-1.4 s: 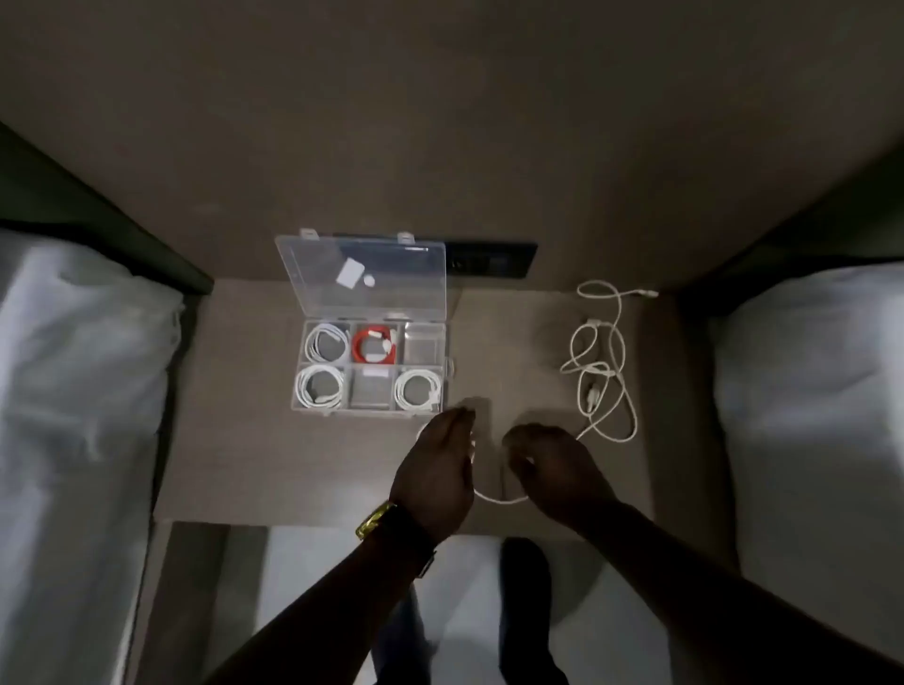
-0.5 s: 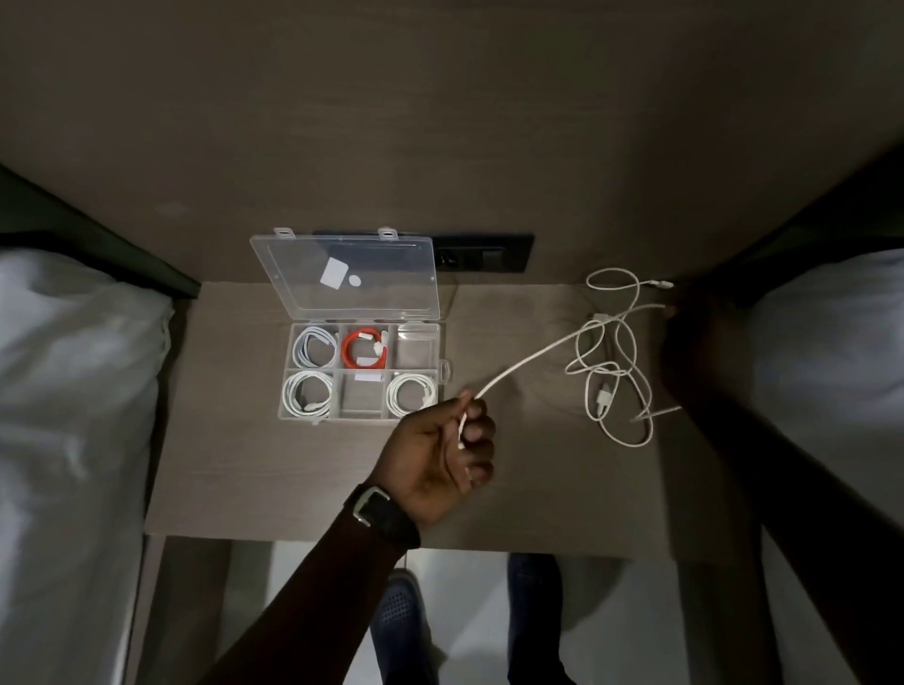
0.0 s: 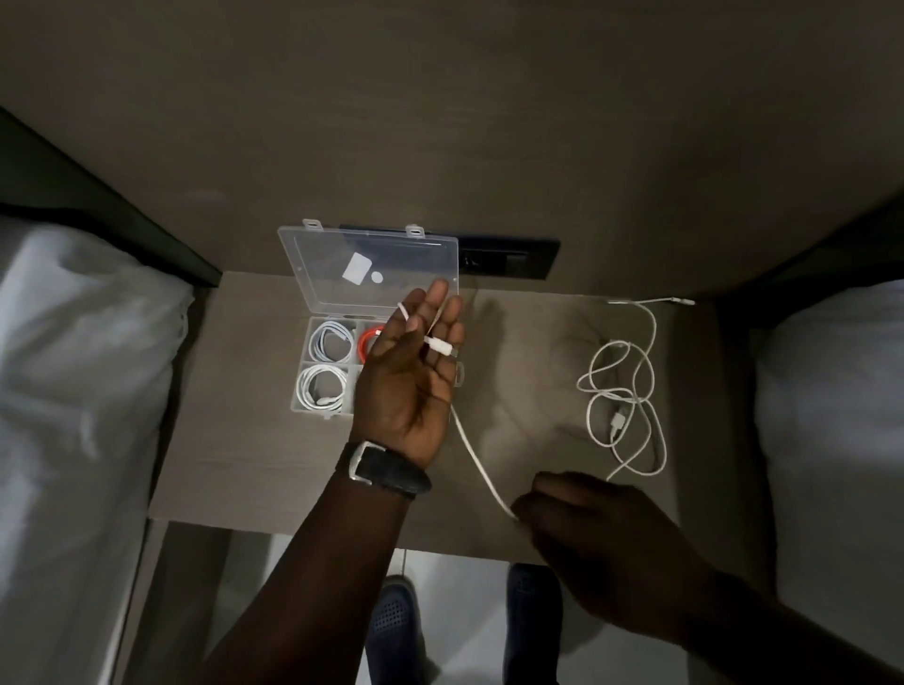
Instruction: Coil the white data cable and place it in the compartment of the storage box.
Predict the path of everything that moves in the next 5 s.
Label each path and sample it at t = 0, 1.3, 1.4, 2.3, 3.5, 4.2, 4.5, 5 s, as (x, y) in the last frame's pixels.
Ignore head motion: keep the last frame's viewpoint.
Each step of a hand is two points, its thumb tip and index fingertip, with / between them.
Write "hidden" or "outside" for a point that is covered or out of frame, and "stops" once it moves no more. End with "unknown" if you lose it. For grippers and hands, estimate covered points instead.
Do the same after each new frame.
white data cable: (483, 473) (466, 352) (392, 338) (460, 278) (426, 421) (480, 461) (478, 442) (419, 420)
left hand: (428, 324)/(436, 292) (412, 327)/(438, 327) (348, 297)/(360, 274) (387, 265)/(406, 265) (408, 364)/(442, 352) (473, 478)/(507, 475) (484, 467)/(533, 434) (426, 421)/(448, 423)
right hand: (531, 537)/(526, 533) (504, 360)/(500, 371) (498, 400)/(487, 391) (521, 278)/(539, 310) (469, 511)/(458, 469) (482, 463)/(474, 413) (476, 452)/(459, 410) (406, 408)/(403, 393)

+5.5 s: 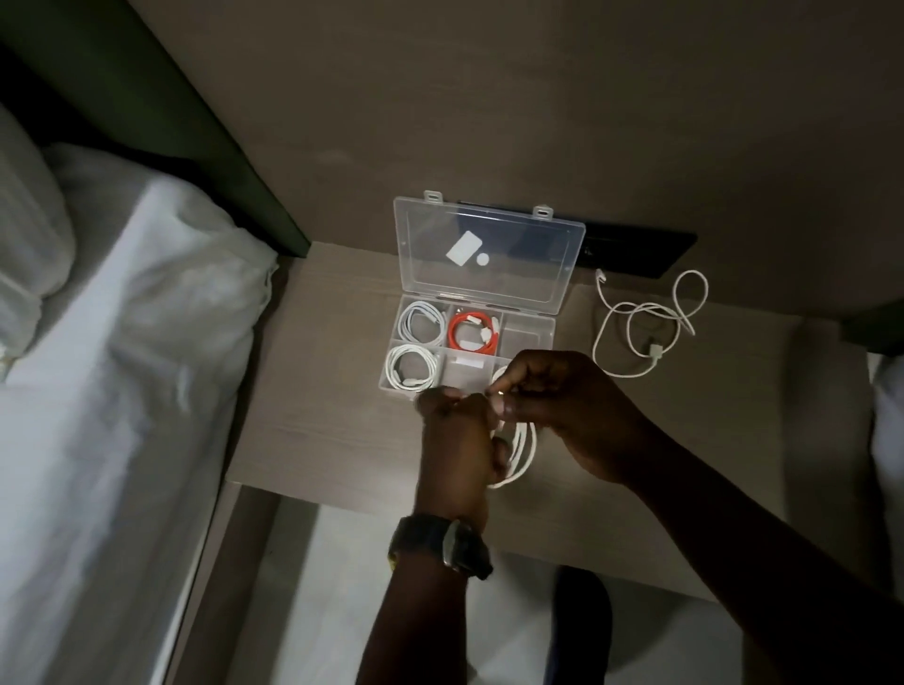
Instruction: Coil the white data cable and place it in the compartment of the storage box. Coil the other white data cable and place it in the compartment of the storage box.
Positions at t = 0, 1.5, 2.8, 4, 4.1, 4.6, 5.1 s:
white data cable: (518, 449) (475, 383) (466, 375) stops
white data cable: (646, 321) (646, 321) (646, 321) (629, 359) (633, 375) (841, 398) (796, 362)
left hand: (488, 417)/(493, 398) (471, 398)/(454, 388) (440, 368)/(442, 364) (550, 370)/(567, 357) (556, 370)/(582, 331) (671, 376)/(686, 394) (700, 371)/(728, 374)
right hand: (491, 410)/(491, 401) (490, 402)/(480, 368) (473, 388)/(473, 366) (634, 349)/(614, 337) (640, 369)/(620, 360) (820, 352)/(802, 337) (854, 348)/(837, 279)

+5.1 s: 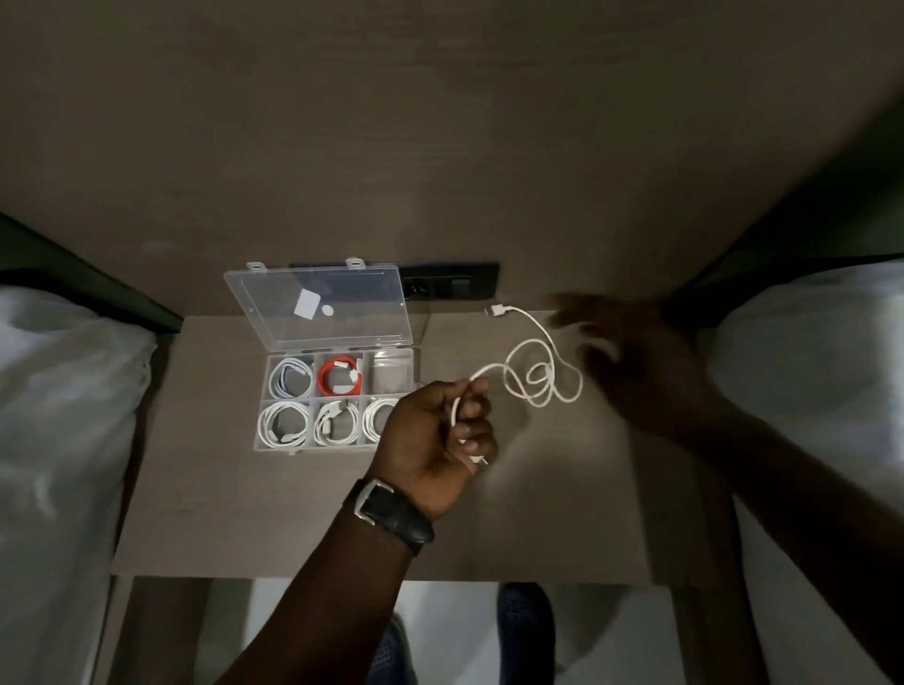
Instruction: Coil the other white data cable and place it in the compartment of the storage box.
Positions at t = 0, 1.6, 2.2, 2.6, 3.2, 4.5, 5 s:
white data cable: (528, 370) (490, 445) (591, 354) (426, 389) (505, 413) (428, 424) (458, 422)
left hand: (474, 388)/(491, 388) (379, 327)/(389, 303) (468, 439)/(476, 469) (357, 347)/(362, 331) (497, 426)/(522, 450) (400, 377)/(417, 380) (456, 403)/(488, 388)
right hand: (592, 345)/(561, 293) (511, 467)/(514, 476) (770, 229)/(745, 245) (558, 449)/(560, 461) (602, 220)/(602, 214) (471, 482)/(452, 485) (475, 423)/(486, 406)

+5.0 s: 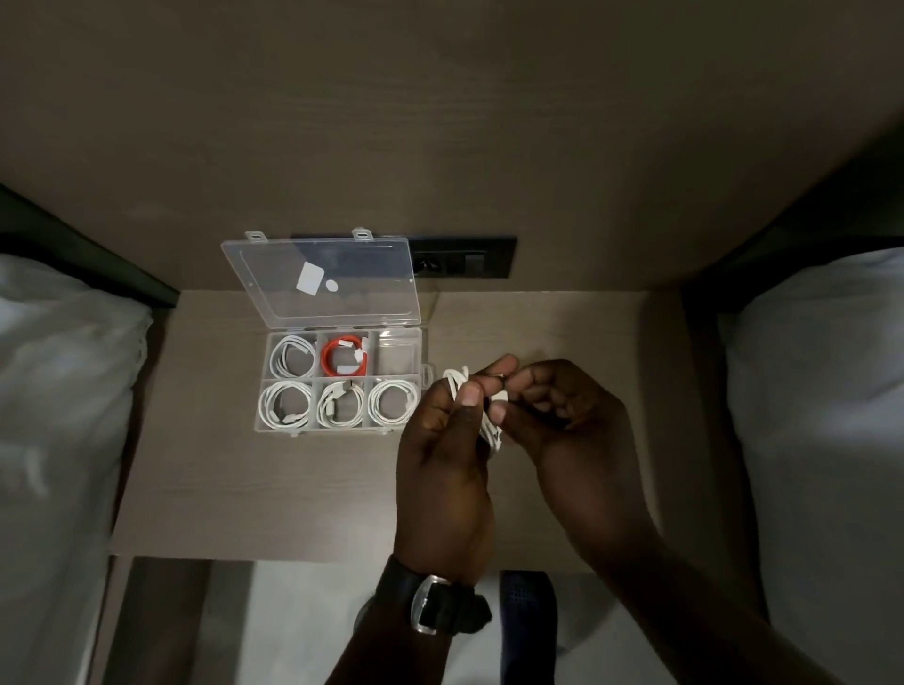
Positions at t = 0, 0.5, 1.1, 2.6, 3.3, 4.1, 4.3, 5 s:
white data cable: (477, 407) (466, 403) (392, 352) (396, 348) (397, 351) (402, 350) stops
left hand: (474, 386)/(510, 371) (468, 417)/(497, 382) (394, 362)/(397, 378) (369, 350)/(377, 341) (376, 380)/(379, 342) (376, 356)/(381, 341) (368, 353)/(376, 339) (388, 342)/(399, 331)
right hand: (493, 407)/(506, 390) (471, 427)/(483, 412) (404, 392)/(408, 368) (417, 341)/(412, 336) (411, 351)/(413, 333) (419, 368)/(416, 337) stops

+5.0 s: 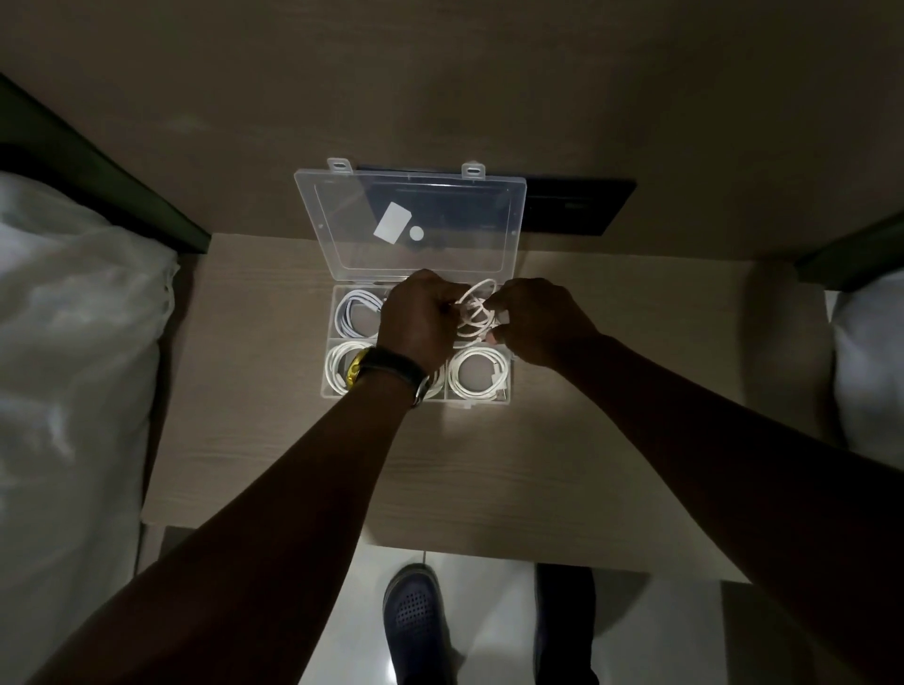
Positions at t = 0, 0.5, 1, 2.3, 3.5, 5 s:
left hand: (460, 305)/(472, 293) (456, 319)/(459, 311) (464, 338)/(444, 318) (449, 312)/(464, 289) (456, 322)/(465, 303) (293, 246)/(290, 224)
right hand: (491, 332)/(488, 301) (481, 330)/(474, 272) (478, 327)/(485, 321) (486, 320)/(483, 319) (485, 329)/(495, 313) (549, 209)/(559, 201)

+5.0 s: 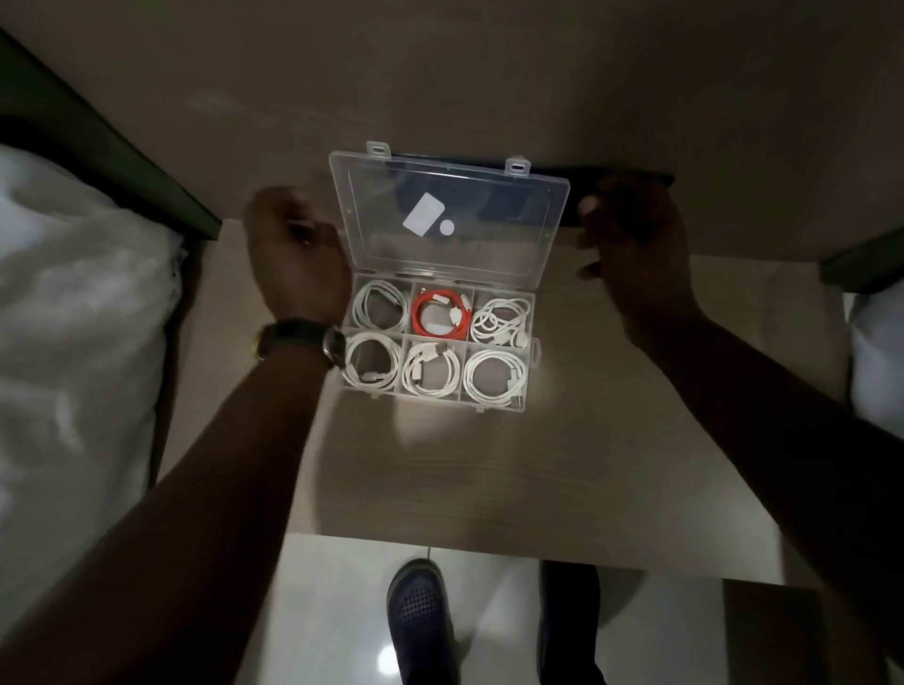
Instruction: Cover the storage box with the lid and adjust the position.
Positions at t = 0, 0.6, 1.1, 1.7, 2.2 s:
clear plastic storage box with hinged lid: (436, 339) (432, 342) (435, 335) (438, 317) (458, 283)
left hand: (318, 233)/(314, 210) (376, 414)/(369, 363) (369, 392)/(369, 357) (334, 342)/(337, 327) (360, 310)/(361, 293)
right hand: (586, 202)/(595, 193) (493, 431)/(504, 398) (483, 408)/(495, 385) (517, 361)/(526, 334) (533, 322)/(535, 299)

